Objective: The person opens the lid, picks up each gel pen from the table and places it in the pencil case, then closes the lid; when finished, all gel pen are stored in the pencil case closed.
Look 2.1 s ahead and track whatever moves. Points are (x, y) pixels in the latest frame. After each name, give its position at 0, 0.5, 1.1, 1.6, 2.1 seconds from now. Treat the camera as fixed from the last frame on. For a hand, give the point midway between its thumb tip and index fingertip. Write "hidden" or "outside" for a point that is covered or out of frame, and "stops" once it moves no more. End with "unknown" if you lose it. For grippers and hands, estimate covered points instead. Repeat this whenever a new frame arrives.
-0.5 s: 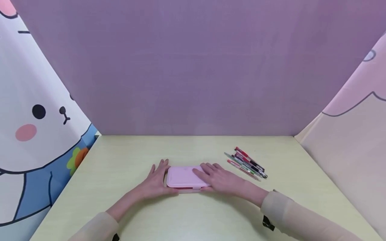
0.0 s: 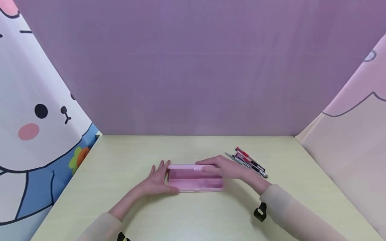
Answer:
right hand: (198, 168) (204, 145) (213, 143) (243, 141) (245, 149)

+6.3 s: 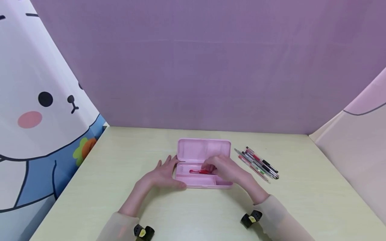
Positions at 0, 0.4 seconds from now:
right hand: (206, 171) (213, 160)

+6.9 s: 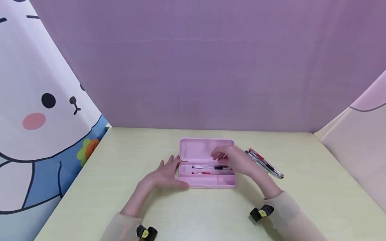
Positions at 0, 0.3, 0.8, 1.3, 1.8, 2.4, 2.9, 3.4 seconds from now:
right hand: (214, 160) (231, 148) (258, 146) (258, 155) (259, 160) (259, 162) (260, 163) (263, 157)

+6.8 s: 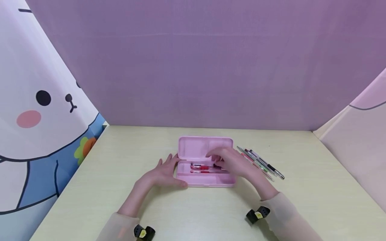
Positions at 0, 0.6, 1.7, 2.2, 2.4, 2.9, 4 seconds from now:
black-capped clear gel pen: (267, 164) (267, 164) (267, 164) (268, 165) (269, 165) (270, 166) (258, 153)
right hand: (210, 161) (249, 143) (259, 157) (259, 159) (259, 160) (258, 160) (252, 149)

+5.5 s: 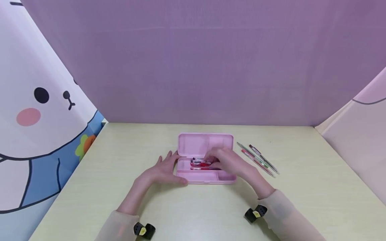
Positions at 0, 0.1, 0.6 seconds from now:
right hand: (205, 165) (206, 165) (212, 160)

